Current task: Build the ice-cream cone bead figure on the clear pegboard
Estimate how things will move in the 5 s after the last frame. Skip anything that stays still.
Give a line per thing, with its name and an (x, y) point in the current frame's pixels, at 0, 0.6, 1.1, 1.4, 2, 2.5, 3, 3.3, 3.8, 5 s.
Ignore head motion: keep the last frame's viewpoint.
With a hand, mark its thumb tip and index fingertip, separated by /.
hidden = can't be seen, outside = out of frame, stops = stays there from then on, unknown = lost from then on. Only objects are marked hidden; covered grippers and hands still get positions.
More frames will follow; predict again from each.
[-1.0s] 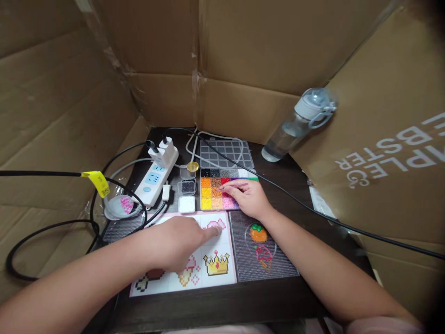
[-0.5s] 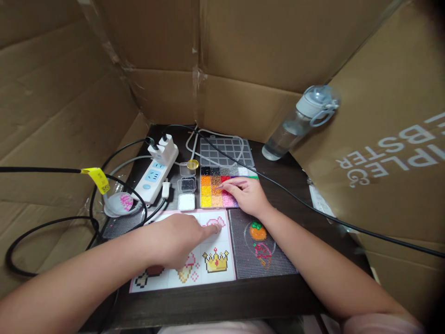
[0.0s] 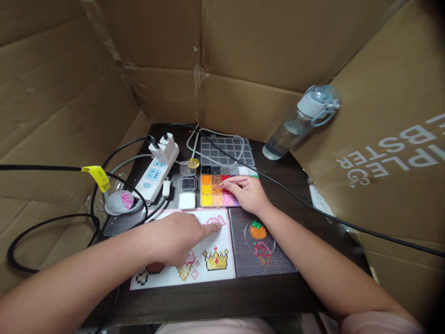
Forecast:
pink tweezers: (233, 183) (233, 183) (241, 178) (262, 187) (298, 268) (298, 269) (297, 271) (301, 272) (302, 271) (313, 261)
left hand: (184, 259)/(217, 226) (185, 259)/(218, 226) (181, 260)/(217, 224) (183, 259)/(217, 224) (184, 251)/(217, 222) (185, 255)/(217, 221) (188, 255)/(218, 222) (183, 256)/(219, 223) (186, 256)/(219, 223) (178, 267)/(219, 226)
right hand: (222, 182)/(219, 187) (221, 183)/(219, 188) (234, 173)/(230, 180) (261, 182)/(256, 188) (293, 266)/(283, 268) (290, 266)/(282, 269) (290, 267)/(282, 270) (289, 266)/(284, 270) (289, 266)/(284, 271) (305, 255)/(297, 251)

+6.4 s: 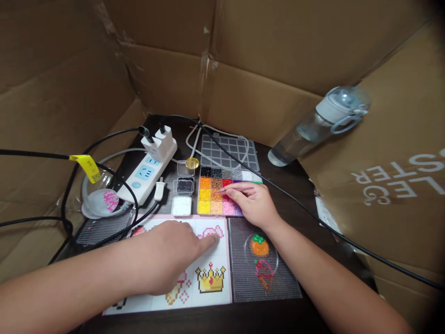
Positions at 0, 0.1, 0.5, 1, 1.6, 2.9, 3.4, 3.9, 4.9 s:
pink tweezers: (236, 190) (236, 190) (236, 190) (237, 189) (276, 209) (309, 300) (312, 302) (312, 298) (312, 295)
left hand: (179, 271)/(213, 241) (179, 270)/(213, 241) (179, 267)/(214, 240) (178, 270)/(213, 241) (175, 271)/(215, 233) (174, 272)/(213, 231) (174, 271)/(213, 231) (174, 271)/(216, 234) (174, 271)/(214, 231)
right hand: (225, 188)/(220, 193) (225, 188)/(220, 193) (224, 188)/(219, 192) (226, 186)/(220, 192) (275, 204)/(269, 206) (298, 295)/(286, 296) (301, 295)/(291, 296) (304, 294)/(301, 296) (301, 290)/(297, 293)

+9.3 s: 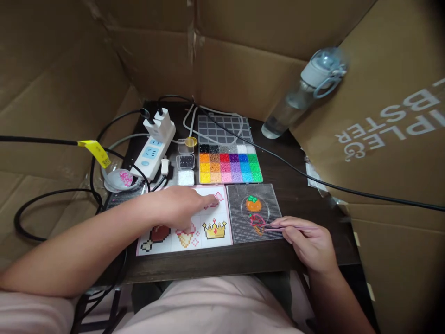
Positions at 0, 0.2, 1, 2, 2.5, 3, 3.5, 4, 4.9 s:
pink tweezers: (289, 227) (289, 225) (289, 225) (288, 222) (289, 224) (294, 219) (291, 220) (293, 220) (293, 216)
right hand: (283, 226)/(278, 228) (283, 225)/(277, 227) (282, 222)/(274, 225) (283, 220)/(275, 221) (283, 220)/(276, 221) (294, 218)/(288, 216) (290, 218)/(284, 216) (292, 217)/(284, 215) (295, 215)/(288, 214)

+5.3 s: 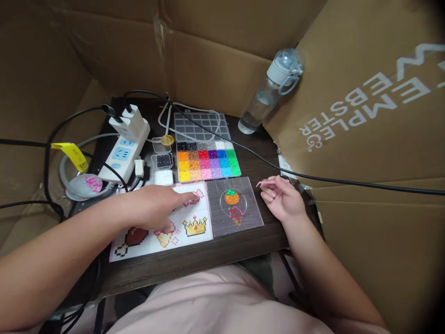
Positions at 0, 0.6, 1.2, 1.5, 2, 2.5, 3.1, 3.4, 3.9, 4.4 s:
pink tweezers: (268, 182) (259, 170) (257, 173) (257, 173) (256, 174) (257, 173) (256, 160) (236, 156) (228, 157) (226, 161)
right hand: (274, 177)/(270, 181) (262, 166)/(258, 169) (258, 168)/(254, 171) (257, 169)/(254, 171) (256, 169)/(253, 172) (255, 169)/(252, 172) (256, 156)/(250, 160) (229, 153)/(224, 160) (223, 156)/(217, 161) (221, 158)/(216, 162)

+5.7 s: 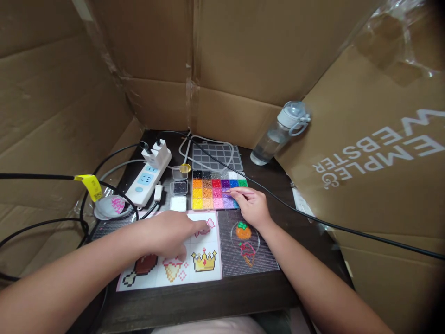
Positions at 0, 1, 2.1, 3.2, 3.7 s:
pink tweezers: (236, 192) (251, 192) (286, 253) (288, 254) (289, 255)
right hand: (232, 190)/(226, 193) (250, 188)/(245, 191) (286, 251)/(282, 251) (282, 252)/(274, 249) (282, 252)/(274, 250)

